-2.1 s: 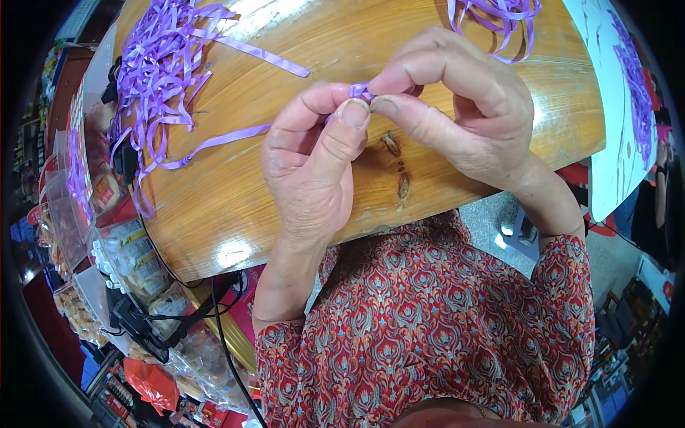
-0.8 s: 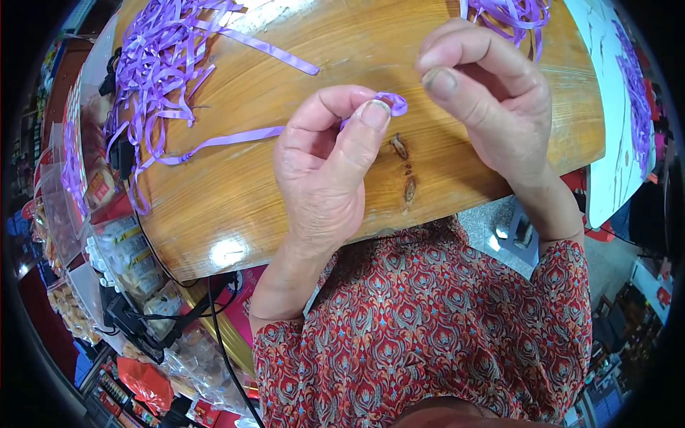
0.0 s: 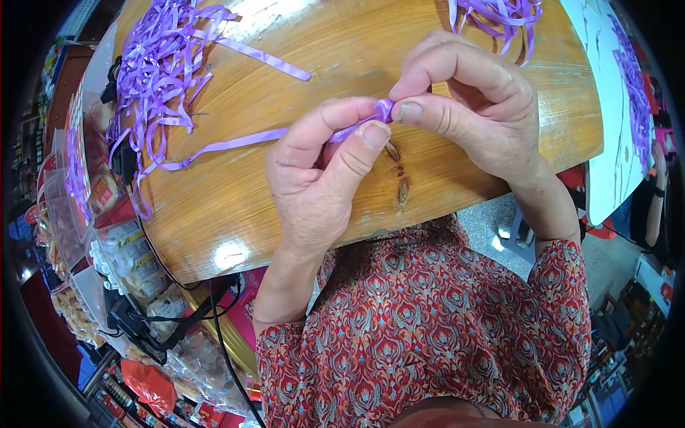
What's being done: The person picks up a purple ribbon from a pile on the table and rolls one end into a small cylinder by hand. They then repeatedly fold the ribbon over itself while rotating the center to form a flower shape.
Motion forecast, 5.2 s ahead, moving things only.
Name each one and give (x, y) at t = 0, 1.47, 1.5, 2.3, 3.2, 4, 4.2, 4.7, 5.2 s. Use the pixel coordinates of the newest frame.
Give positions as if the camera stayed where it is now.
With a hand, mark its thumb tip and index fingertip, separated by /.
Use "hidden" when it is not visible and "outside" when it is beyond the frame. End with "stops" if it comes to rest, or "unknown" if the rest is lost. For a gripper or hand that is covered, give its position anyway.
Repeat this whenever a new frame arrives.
purple satin ribbon: (276, 134) (262, 135) (262, 135) (262, 133) (278, 146) (232, 207) (134, 308) (283, 118) (314, 160)
left hand: (379, 137)/(371, 107) (353, 125)/(348, 113) (353, 126)/(348, 114) (344, 128)/(339, 121) (312, 127)/(302, 112) (383, 113)/(418, 101) (116, 218)/(141, 83) (115, 174)/(110, 159) (166, 152)/(137, 152)
right hand: (407, 112)/(404, 96) (409, 121)/(395, 82) (408, 123)/(392, 79) (405, 133)/(402, 102) (405, 111)/(385, 49) (506, 130)/outside (394, 251)/(345, 201) (470, 59)/(444, 43) (412, 84)/(375, 42)

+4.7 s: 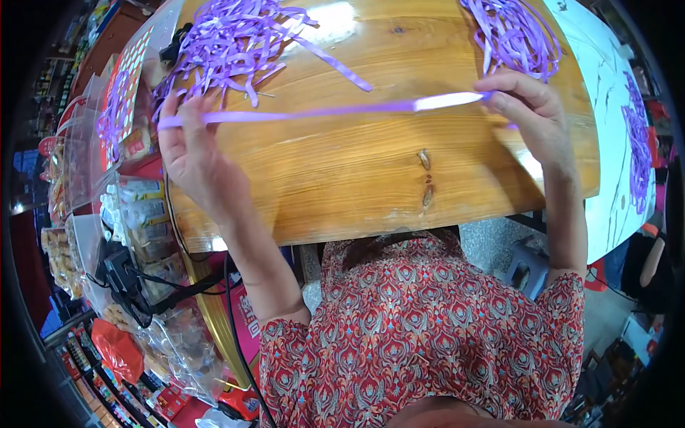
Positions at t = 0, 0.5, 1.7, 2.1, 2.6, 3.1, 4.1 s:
purple satin ribbon: (359, 109) (379, 143) (399, 102) (335, 117) (309, 125) (405, 142) (382, 102)
left hand: (186, 109)/(178, 99) (248, 106)/(221, 96) (423, 106)/(423, 91) (353, 118)/(352, 110) (300, 131)/(293, 117) (410, 108)/(415, 93) (410, 99)/(410, 91)
right hand: (495, 99)/(479, 85) (456, 106)/(438, 72) (436, 94)/(427, 80) (447, 97)/(441, 85) (427, 114)/(418, 102) (433, 113)/(429, 95) (483, 94)/(479, 72)

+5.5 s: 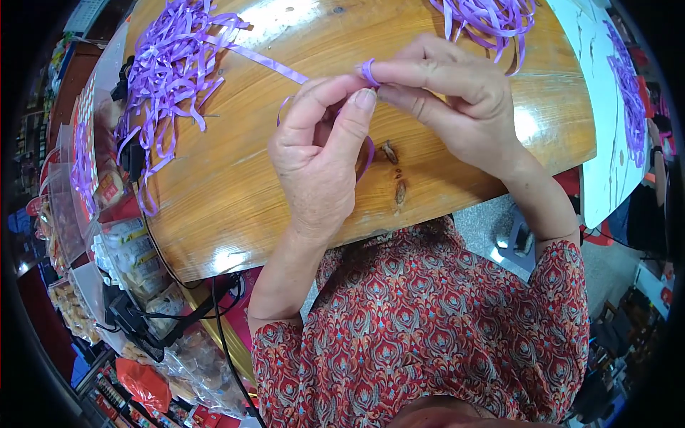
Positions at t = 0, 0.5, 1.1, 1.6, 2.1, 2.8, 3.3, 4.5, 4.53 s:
purple satin ribbon: (369, 150) (373, 151) (372, 152) (374, 151) (372, 152) (374, 154) (361, 109) (343, 128) (342, 129)
left hand: (367, 99)/(359, 86) (367, 98)/(367, 89) (370, 106)/(369, 100) (364, 94)/(361, 92) (362, 109)/(359, 93) (352, 101)/(354, 89) (381, 118)/(372, 91) (372, 116)/(371, 111) (371, 117)/(370, 112)
right hand: (393, 98)/(370, 70) (391, 103)/(375, 77) (413, 93)/(395, 68) (394, 88)/(385, 69) (395, 90)/(383, 92) (388, 104)/(381, 87) (402, 93)/(401, 84) (415, 117)/(406, 89) (415, 117)/(408, 89)

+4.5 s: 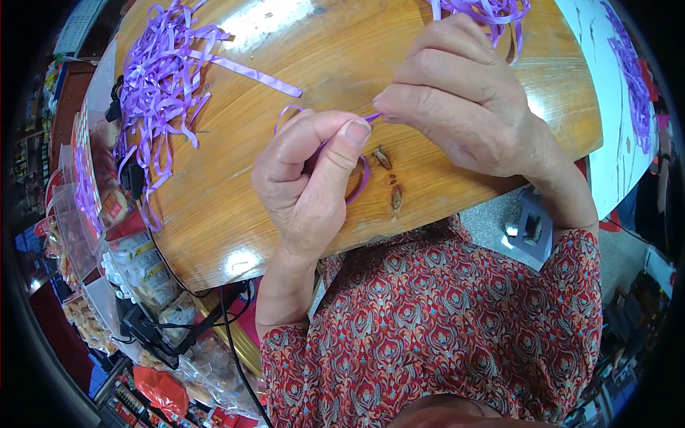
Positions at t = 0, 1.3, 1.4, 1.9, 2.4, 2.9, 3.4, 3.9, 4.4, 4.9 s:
purple satin ribbon: (324, 144) (302, 143) (298, 151) (297, 148) (324, 170) (321, 147) (391, 94) (366, 88) (272, 116) (322, 141)
left hand: (355, 128)/(355, 123) (303, 160)/(295, 131) (305, 164)/(294, 133) (293, 166)/(283, 135) (312, 182)/(307, 169) (254, 195)/(242, 186) (224, 199)/(214, 193) (188, 204)/(183, 198) (120, 228)/(124, 209) (186, 183)/(225, 160)
right hand: (402, 124)/(390, 96) outside outside (390, 109)/(353, 50) (375, 151)/(353, 137) (619, 61)/(595, 27) unknown

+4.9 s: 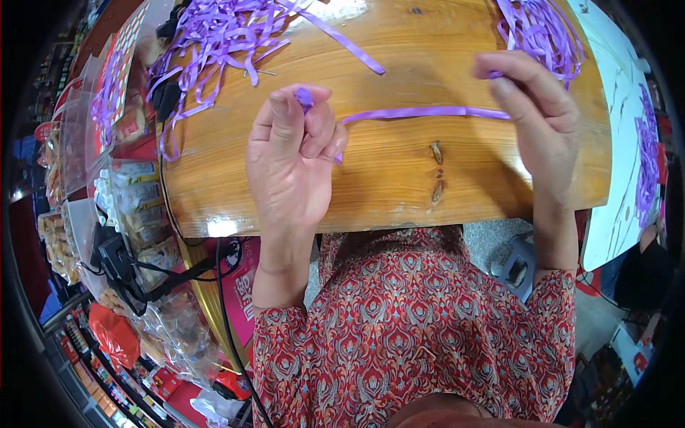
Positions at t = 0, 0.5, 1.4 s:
purple satin ribbon: (423, 111) (402, 114) (407, 118)
left hand: (271, 98)/(320, 94) (361, 125)/(360, 107) (420, 143)/(400, 101)
right hand: (502, 87)/(486, 57) (439, 124)/(434, 87) (441, 128)/(432, 93)

